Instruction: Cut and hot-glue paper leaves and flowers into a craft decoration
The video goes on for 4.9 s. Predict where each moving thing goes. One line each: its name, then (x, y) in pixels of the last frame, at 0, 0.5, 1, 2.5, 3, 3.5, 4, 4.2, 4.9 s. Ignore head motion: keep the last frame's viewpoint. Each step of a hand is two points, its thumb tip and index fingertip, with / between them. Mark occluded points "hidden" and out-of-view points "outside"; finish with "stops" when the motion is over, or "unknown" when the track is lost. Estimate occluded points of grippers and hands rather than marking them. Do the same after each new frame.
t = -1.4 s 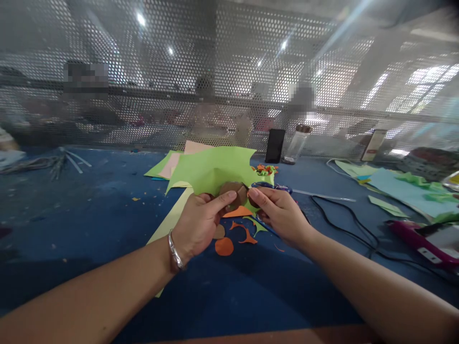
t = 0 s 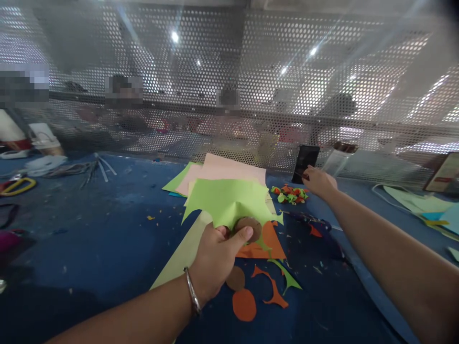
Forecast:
large green paper sheet with cut edges: (229, 202) (223, 200) (224, 206) (266, 216) (278, 214) (273, 210) (293, 219) (291, 217) (312, 206)
brown cardboard circle template: (247, 229) (244, 228) (246, 236) (274, 259) (271, 261) (263, 248) (277, 269) (276, 266) (276, 262)
small thread snips: (303, 184) (303, 177) (284, 246) (292, 251) (292, 252) (290, 250) (290, 251) (289, 251) (295, 253)
left hand: (256, 227)/(251, 239) (254, 226)/(250, 235) (260, 233)/(250, 237) (290, 265)/(286, 265) (290, 265)/(285, 249) (280, 254)/(264, 235) (302, 287)/(276, 240) (296, 280)/(279, 244) (294, 272)/(287, 259)

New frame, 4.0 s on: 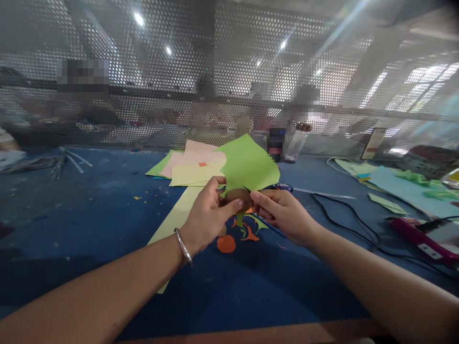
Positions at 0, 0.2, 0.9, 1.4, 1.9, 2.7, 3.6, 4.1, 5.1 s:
large green paper sheet with cut edges: (247, 164) (246, 165) (259, 154) (263, 156) (267, 163) (267, 172) (258, 202) (258, 220) (257, 234)
brown cardboard circle template: (238, 200) (239, 200) (239, 197) (238, 197) (240, 199) (241, 202) (242, 207) (241, 208) (239, 215)
small thread snips: (249, 191) (249, 192) (252, 191) (253, 193) (253, 195) (253, 197) stops
left hand: (252, 204)/(238, 184) (250, 202)/(241, 187) (249, 199)/(247, 195) (250, 199)/(248, 195) (249, 202)/(248, 200) (251, 210)/(251, 200) (252, 214)/(250, 214) (250, 214)/(249, 216) (248, 225)/(247, 228)
right hand: (251, 192)/(256, 213) (251, 192)/(257, 212) (253, 192)/(259, 212) (254, 193)/(261, 213) (254, 197)/(263, 214) (254, 198)/(266, 216) (255, 202)/(267, 217) (254, 204)/(265, 218) (248, 213)/(255, 216)

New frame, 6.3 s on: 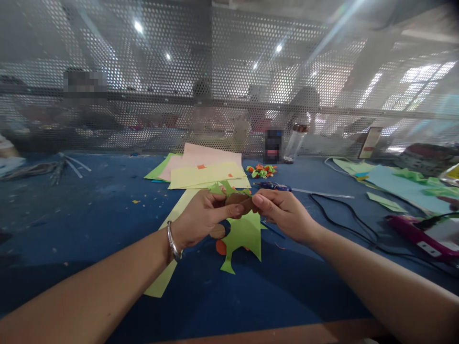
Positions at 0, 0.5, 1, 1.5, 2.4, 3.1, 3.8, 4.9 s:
brown cardboard circle template: (239, 204) (239, 204) (238, 205) (238, 207) (238, 208) (237, 208) (236, 209) (233, 212)
left hand: (248, 211)/(249, 205) (246, 211)/(249, 209) (245, 211)/(248, 210) (246, 213)/(251, 206) (245, 214)/(248, 211) (244, 214)/(242, 212) (242, 212)/(247, 207) (241, 218)/(247, 217)
right hand: (253, 197)/(259, 215) (253, 199)/(260, 218) (253, 198)/(260, 218) (253, 200)/(262, 220) (251, 202)/(263, 219) (251, 201)/(263, 218) (251, 202)/(264, 218) (248, 206)/(265, 219)

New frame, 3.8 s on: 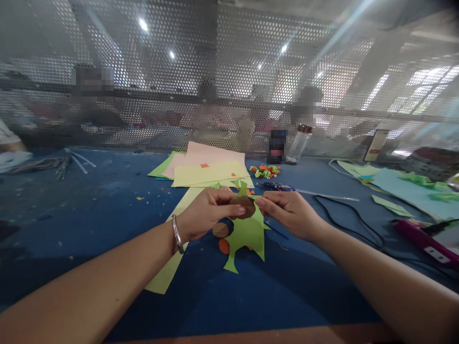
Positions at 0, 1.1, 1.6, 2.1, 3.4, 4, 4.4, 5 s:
brown cardboard circle template: (242, 207) (239, 210) (238, 214) (237, 215) (241, 208) (248, 227) stops
small thread snips: (254, 201) (252, 204) (250, 207) (249, 210) (256, 197) (257, 205) (257, 211) hidden
small green paper circle: hidden hidden hidden hidden (231, 225) (222, 201) (226, 197) (241, 210)
left hand: (248, 211)/(253, 206) (246, 217)/(252, 216) (248, 221)/(249, 222) (246, 224)/(246, 226) (249, 211)/(238, 217) (233, 200)/(233, 204) (236, 197)/(237, 200) (251, 208)/(244, 208)
right hand: (256, 201)/(269, 217) (254, 205)/(269, 219) (252, 208)/(267, 221) (251, 213)/(265, 222) (255, 194)/(259, 204) (253, 210)/(262, 215) (257, 217)/(266, 216) (252, 219)/(245, 220)

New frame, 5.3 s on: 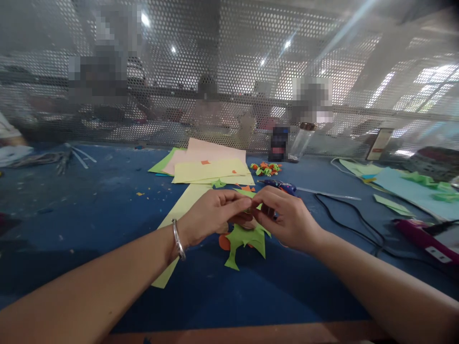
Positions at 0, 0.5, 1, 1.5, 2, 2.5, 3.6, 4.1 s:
left hand: (255, 204)/(257, 208) (253, 210)/(259, 200) (252, 209)/(251, 200) (250, 205)/(245, 211) (252, 217)/(251, 217) (250, 220)/(242, 219) (244, 215)/(244, 212) (245, 205)/(243, 201)
right hand: (256, 212)/(253, 213) (255, 209)/(256, 212) (256, 204)/(256, 209) (254, 206)/(257, 211) (256, 214)/(259, 220) (258, 215)/(262, 221) (256, 210)/(257, 214) (260, 208)/(264, 212)

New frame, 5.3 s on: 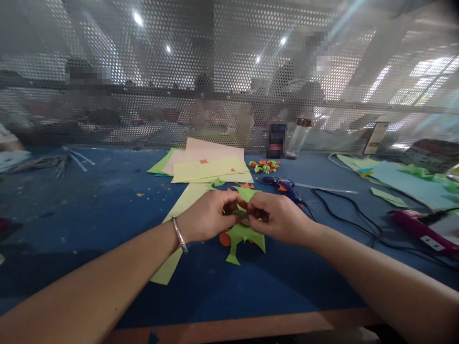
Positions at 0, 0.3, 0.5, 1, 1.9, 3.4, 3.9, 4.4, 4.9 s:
small green paper circle: (241, 209) (236, 200) (238, 198) (242, 196) (245, 196) (243, 198) (244, 199) (244, 201) (249, 199)
left hand: (239, 220)/(249, 212) (242, 207)/(237, 204) (248, 199)/(234, 198) (249, 198)/(247, 197) (253, 203)/(254, 198) (252, 206)/(253, 201) (251, 193)/(256, 200) (251, 194)/(255, 202) (254, 200)/(257, 206)
right hand: (251, 218)/(255, 220) (251, 212)/(249, 210) (249, 213)/(242, 209) (249, 206)/(246, 207) (252, 200)/(254, 204) (249, 206)/(252, 209) (253, 206)/(255, 208) stops

